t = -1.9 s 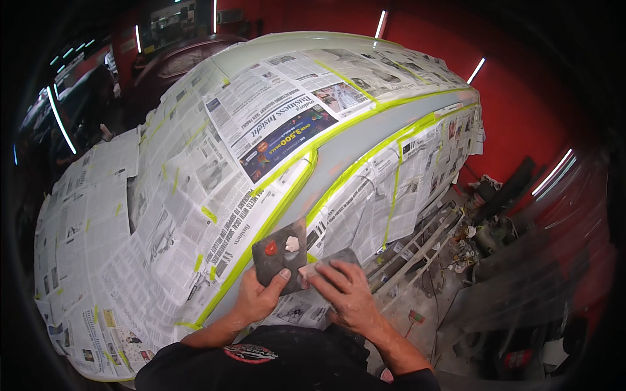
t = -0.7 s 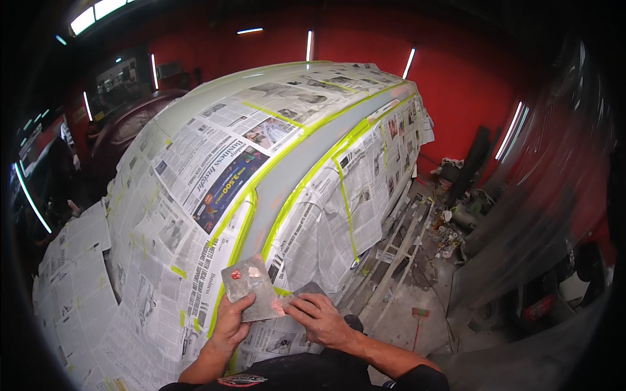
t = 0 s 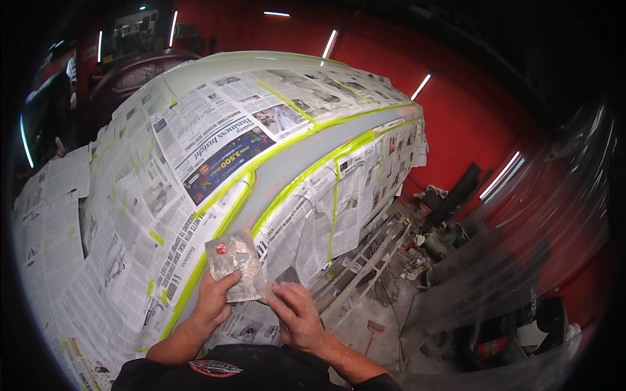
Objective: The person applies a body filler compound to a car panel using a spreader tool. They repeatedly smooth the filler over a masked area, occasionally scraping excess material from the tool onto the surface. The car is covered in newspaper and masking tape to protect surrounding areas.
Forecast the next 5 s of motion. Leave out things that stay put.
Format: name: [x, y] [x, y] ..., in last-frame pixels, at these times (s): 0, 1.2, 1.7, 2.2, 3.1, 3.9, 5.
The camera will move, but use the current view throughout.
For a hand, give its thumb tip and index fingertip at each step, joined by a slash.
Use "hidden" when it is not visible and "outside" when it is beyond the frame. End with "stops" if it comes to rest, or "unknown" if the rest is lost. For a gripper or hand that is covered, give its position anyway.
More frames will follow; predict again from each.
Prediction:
metal mixing plate with filler blobs: [236, 267] [240, 260] [231, 264] [193, 255] [157, 215] [156, 224] [155, 228]
flat metal filler spreader: [285, 284] [278, 281] [282, 298] [252, 267] [295, 260] [229, 249] [212, 250]
left hand: [238, 273]/[236, 255] [243, 274]/[241, 255] [232, 266]/[232, 244] [196, 267]/[198, 248] [153, 218]/[158, 206] [153, 231]/[160, 217] [152, 232]/[159, 218]
right hand: [287, 313]/[274, 292] [292, 308]/[265, 289] [287, 301]/[270, 282] [271, 297]/[238, 281] [303, 260]/[297, 247] [241, 262]/[223, 260] [218, 257]/[209, 261]

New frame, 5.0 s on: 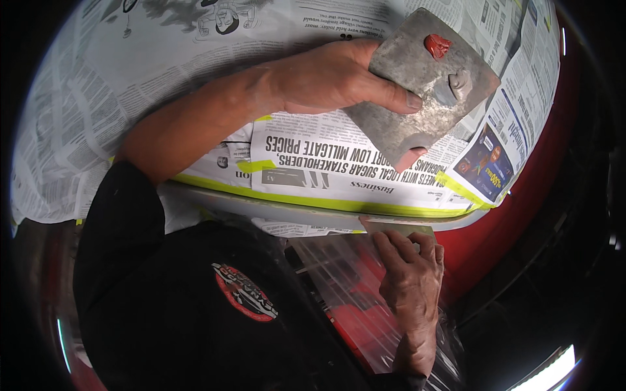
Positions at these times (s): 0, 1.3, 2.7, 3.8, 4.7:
metal mixing plate with filler blobs: [418, 88] [420, 88] [419, 86] [419, 93] [487, 173]
flat metal filler spreader: [401, 236] [426, 240] [432, 235] [441, 234] [490, 251]
left hand: [419, 112]/[438, 88] [407, 109]/[426, 83] [396, 105]/[419, 80] [394, 105]/[414, 80] [486, 190]/[494, 180]
right hand: [398, 261]/[384, 234] [420, 263]/[409, 237] [425, 265]/[418, 238] [436, 261]/[429, 236] [466, 275]/[478, 249]

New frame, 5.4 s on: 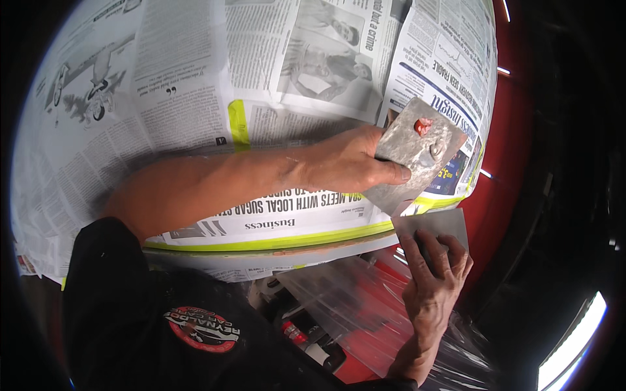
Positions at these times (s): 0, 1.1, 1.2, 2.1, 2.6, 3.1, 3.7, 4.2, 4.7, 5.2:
metal mixing plate with filler blobs: [412, 155] [414, 142] stops
flat metal filler spreader: [431, 233] [416, 235] [420, 243] [405, 240] [411, 243] [400, 249] [394, 252] [390, 251] [397, 253] [477, 263]
left hand: [410, 175]/[424, 161] [415, 165]/[426, 156] [416, 166]/[426, 157] [415, 166]/[424, 156] [415, 167]/[423, 156] [414, 167]/[423, 156] [418, 166]/[427, 156] [415, 168]/[424, 157] [414, 167]/[425, 154] [420, 170]/[438, 153]
right hand: [421, 271]/[411, 239] [425, 262]/[403, 240] [430, 265]/[407, 242] [414, 269]/[392, 245] [417, 277]/[395, 248] [405, 284]/[384, 255] [400, 285]/[376, 259] [395, 285]/[372, 259] [393, 285]/[377, 259] [462, 280]/[471, 257]

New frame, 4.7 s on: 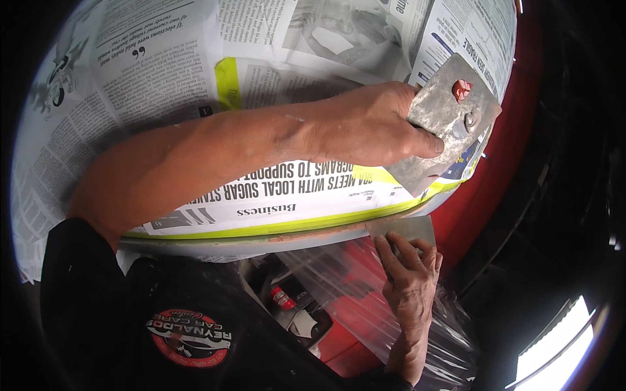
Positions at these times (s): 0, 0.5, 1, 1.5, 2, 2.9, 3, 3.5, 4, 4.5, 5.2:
metal mixing plate with filler blobs: [442, 123] [448, 130] [448, 139] [446, 141] [452, 114] [458, 120] stops
flat metal filler spreader: [402, 237] [486, 259] [477, 229] [456, 224] [407, 245] [394, 243] [389, 241] [385, 243] [380, 243] [420, 246] [330, 253]
left hand: [443, 153]/[450, 137] [453, 160]/[470, 141] [452, 166]/[469, 152] [439, 167]/[454, 155] [447, 142]/[459, 135] [442, 149]/[444, 143] [441, 148]/[443, 143] [436, 147]/[440, 141] [439, 144]/[440, 142] [443, 148]/[449, 144] [439, 147]/[439, 142]
right hand: [396, 269]/[382, 242] [468, 274]/[481, 252] [445, 247]/[447, 224] [436, 256]/[437, 219] [414, 280]/[404, 252] [393, 277]/[375, 246] [391, 277]/[373, 245] [380, 280]/[364, 248] [376, 280]/[360, 249] [411, 283]/[403, 248] [336, 297]/[300, 262]

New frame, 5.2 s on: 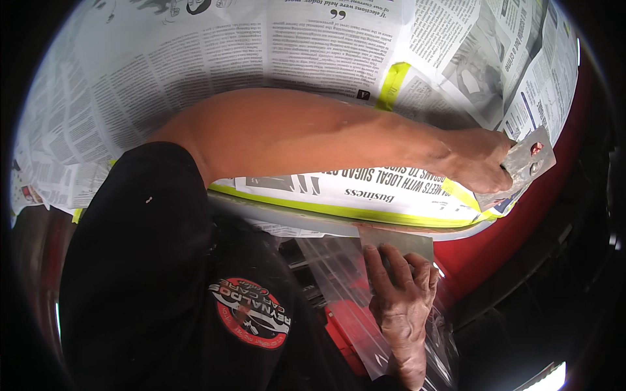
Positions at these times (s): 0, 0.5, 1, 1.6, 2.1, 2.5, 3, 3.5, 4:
metal mixing plate with filler blobs: [518, 167] [517, 168] [517, 169] [518, 168] [507, 183] [509, 176] [514, 161] stops
flat metal filler spreader: [397, 248] [383, 243] [382, 246] [407, 271] [494, 263] [477, 259] [473, 257] [475, 252] [469, 252]
left hand: [504, 184]/[502, 179] [499, 188]/[504, 176] [501, 189]/[501, 180] [500, 186]/[505, 184] [502, 206]/[512, 193] [508, 198]/[515, 189] [511, 184]/[515, 175] stops
right hand: [388, 289]/[373, 250] [367, 278]/[357, 248] [364, 279]/[355, 251] [390, 307]/[388, 277] [469, 289]/[487, 256] [462, 280]/[470, 250] [458, 279]/[461, 253] [461, 274]/[463, 245] [454, 275]/[456, 246]

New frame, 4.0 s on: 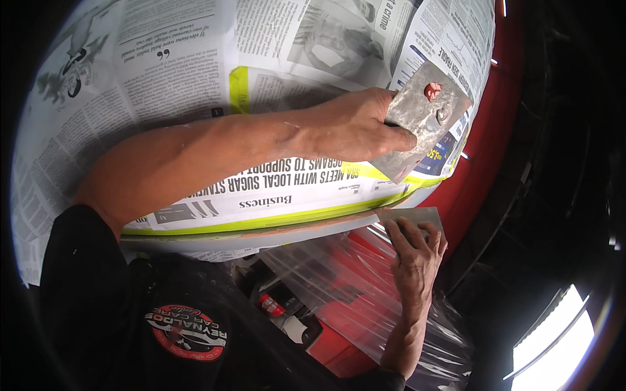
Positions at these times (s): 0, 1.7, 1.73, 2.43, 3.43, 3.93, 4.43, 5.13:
metal mixing plate with filler blobs: [421, 121] [424, 120] [424, 120] [425, 120] [426, 123] [430, 123] [431, 121] [417, 140]
flat metal filler spreader: [410, 225] [403, 218] [403, 218] [377, 230] [327, 245] [294, 250] [276, 258] [428, 232]
left hand: [416, 145]/[423, 135] [418, 143]/[420, 137] [418, 143]/[420, 138] [417, 143]/[424, 140] [415, 143]/[419, 142] [412, 145]/[409, 146] [413, 148]/[415, 141] [427, 154]/[440, 137]
right hand: [403, 253]/[393, 224] [411, 232]/[403, 216] [410, 232]/[401, 216] [384, 248]/[373, 228] [331, 268]/[319, 243] [299, 273]/[285, 252] [261, 281]/[254, 257] [418, 252]/[421, 232]

